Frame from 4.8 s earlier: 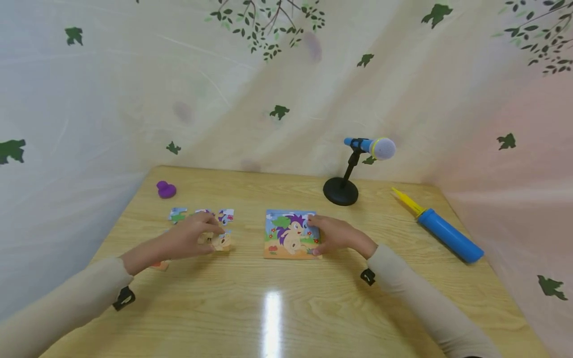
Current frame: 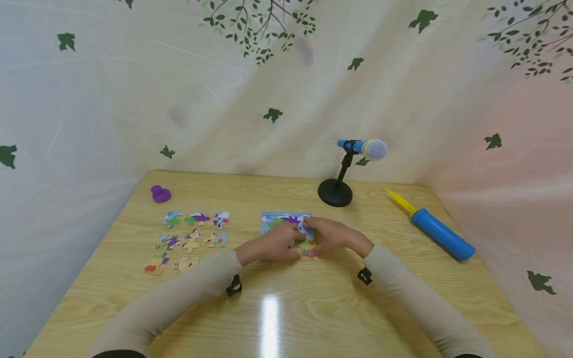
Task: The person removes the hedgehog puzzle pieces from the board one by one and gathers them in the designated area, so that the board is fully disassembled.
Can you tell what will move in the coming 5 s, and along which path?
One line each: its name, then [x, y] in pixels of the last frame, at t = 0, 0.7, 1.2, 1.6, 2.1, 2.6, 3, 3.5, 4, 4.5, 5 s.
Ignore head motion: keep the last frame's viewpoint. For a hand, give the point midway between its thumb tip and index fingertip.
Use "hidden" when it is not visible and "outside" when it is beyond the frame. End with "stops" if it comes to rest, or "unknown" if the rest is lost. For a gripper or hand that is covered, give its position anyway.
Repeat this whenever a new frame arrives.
orange and green corner puzzle piece: [307, 252] [307, 251] [306, 250] [306, 249] [300, 243] [269, 238] [235, 244] [218, 260] [216, 265] stops
left hand: [304, 246] [306, 246] [304, 242] [304, 239] [298, 235] [271, 231] [238, 238] [222, 254] [218, 258] stops

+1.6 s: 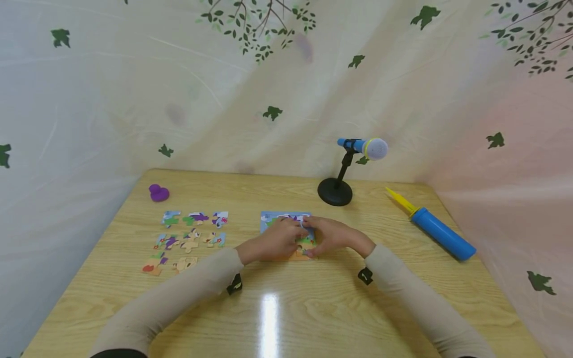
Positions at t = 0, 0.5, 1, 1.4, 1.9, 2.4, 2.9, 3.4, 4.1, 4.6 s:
orange and green corner puzzle piece: [305, 249] [300, 243] [269, 238] [234, 244] [217, 260] [215, 265] stops
left hand: [304, 239] [298, 235] [270, 231] [237, 238] [220, 254] [217, 258] stops

